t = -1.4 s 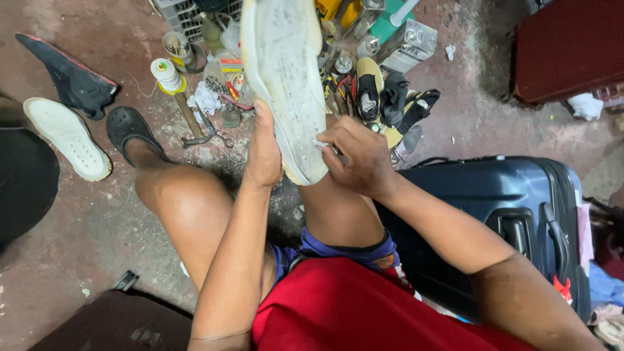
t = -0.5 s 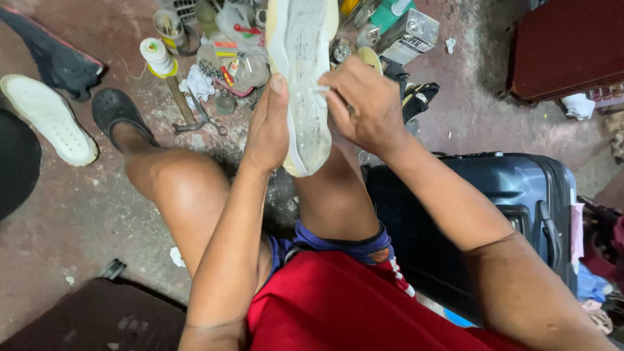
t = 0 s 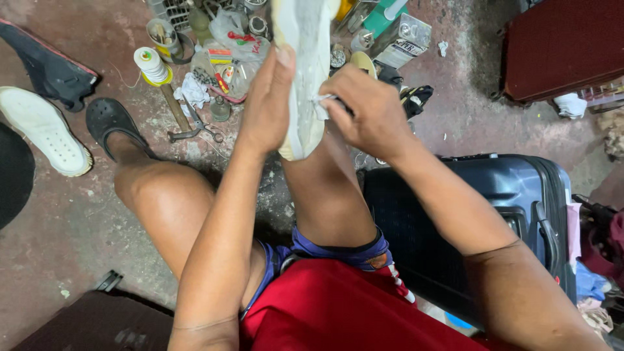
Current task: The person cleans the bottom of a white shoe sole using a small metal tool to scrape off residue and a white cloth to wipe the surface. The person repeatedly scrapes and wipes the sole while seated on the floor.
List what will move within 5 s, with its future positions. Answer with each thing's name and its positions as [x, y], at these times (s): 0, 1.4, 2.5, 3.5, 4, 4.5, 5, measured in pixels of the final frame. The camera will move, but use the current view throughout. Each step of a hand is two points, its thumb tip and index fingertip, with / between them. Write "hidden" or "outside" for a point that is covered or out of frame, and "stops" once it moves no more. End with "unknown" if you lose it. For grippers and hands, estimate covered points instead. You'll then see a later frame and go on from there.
stained white shoe sole: [306, 60] [298, 62] [300, 70] [289, 71] [291, 79] [296, 81] [288, 61]
small white cloth: [323, 104] [312, 131] [310, 142] [315, 98] [313, 123] [312, 130] [344, 112]
left hand: [279, 47]/[301, 29] [277, 74]/[284, 36] [278, 77]/[290, 44] [255, 72]/[293, 55] [257, 77]/[295, 64] [275, 85]/[289, 60] [276, 116]/[294, 71]
right hand: [326, 99]/[327, 88] [312, 136]/[317, 128] [315, 149]/[313, 134] [314, 99]/[315, 88] [315, 118]/[313, 108] [317, 134]/[315, 125] [346, 115]/[346, 109]

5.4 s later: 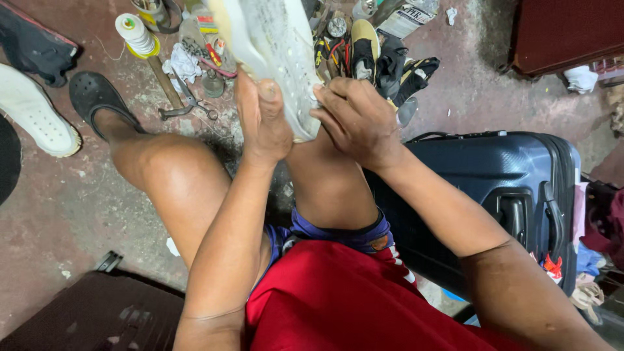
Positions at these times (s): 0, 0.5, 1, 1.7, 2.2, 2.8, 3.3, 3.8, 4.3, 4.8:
stained white shoe sole: [271, 41] [287, 53] [282, 49] [287, 64] [247, 206] [258, 202] [300, 215] [275, 217] [281, 223] [289, 221]
small white cloth: [318, 92] [320, 101] [332, 96] [330, 117] [318, 179] [335, 144] [336, 173] [331, 170] [330, 165] [331, 162]
left hand: [270, 92]/[271, 39] [282, 85]/[276, 39] [276, 95]/[286, 46] [315, 162]/[313, 110] [321, 152]/[295, 119] [337, 178]/[301, 127] [331, 176]/[326, 139] [331, 178]/[311, 136] [325, 174]/[314, 141] [320, 175]/[312, 146]
right hand: [318, 109]/[322, 90] [325, 103]/[325, 94] [333, 102]/[332, 93] [336, 119]/[335, 107] [324, 170]/[320, 166] [342, 154]/[335, 140] [340, 173]/[335, 166] [331, 178]/[331, 163] [325, 172]/[328, 157] [327, 169]/[331, 161]

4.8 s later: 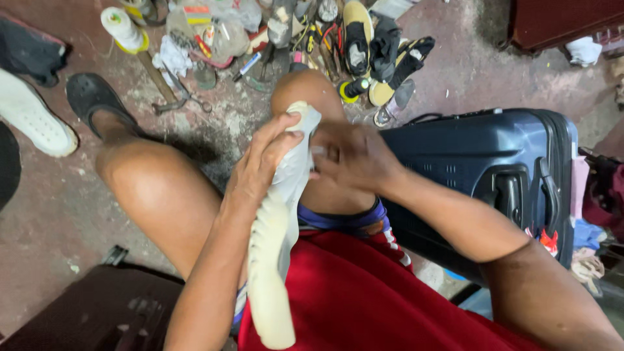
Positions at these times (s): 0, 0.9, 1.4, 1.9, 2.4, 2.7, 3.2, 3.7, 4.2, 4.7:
stained white shoe sole: [278, 216] [283, 208] [281, 211] [256, 215] [268, 214] [270, 216] [261, 210] [254, 208] [214, 203] [219, 169]
small white cloth: [317, 151] [319, 136] [319, 148] [322, 121] [313, 140] [303, 170] [310, 141] [304, 165] [313, 142] [316, 152]
left hand: [307, 166]/[294, 138] [308, 159]/[296, 132] [302, 156]/[296, 132] [328, 169]/[273, 125] [318, 168]/[275, 126] [296, 154]/[284, 129] [317, 161]/[278, 122] [318, 153]/[275, 119] [330, 181]/[288, 122] [326, 179]/[294, 104]
right hand: [313, 158]/[317, 150] [316, 150]/[318, 142] [321, 154]/[322, 149] [329, 123]/[327, 112] [316, 142]/[313, 133] [310, 169]/[313, 159] [313, 150]/[315, 141] [311, 163]/[316, 157] [328, 142]/[327, 133] [324, 155]/[329, 143]

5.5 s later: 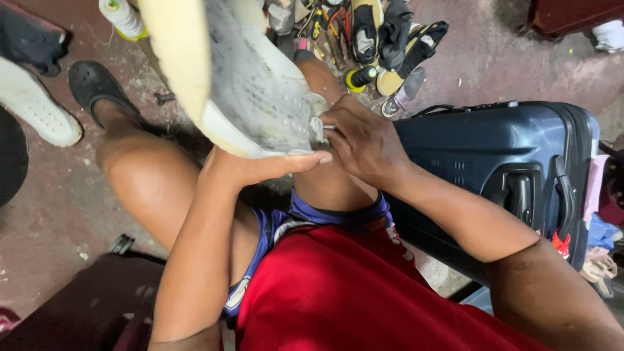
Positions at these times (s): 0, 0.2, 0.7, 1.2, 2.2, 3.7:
stained white shoe sole: [242, 78] [241, 86] [198, 90] [208, 123] [232, 80] [305, 224]
small white cloth: [318, 131] [320, 141] [325, 139] [333, 128] [333, 130] [334, 166]
left hand: [322, 166]/[318, 138] [324, 171]/[332, 146] [325, 167]/[307, 97] [328, 173]/[313, 104] [326, 158]/[320, 135] [327, 177]/[319, 135]
right hand: [328, 137]/[324, 123] [330, 148]/[328, 139] [327, 136]/[327, 123] [332, 140]/[335, 125] [335, 135]/[332, 122] [332, 157]/[331, 147]

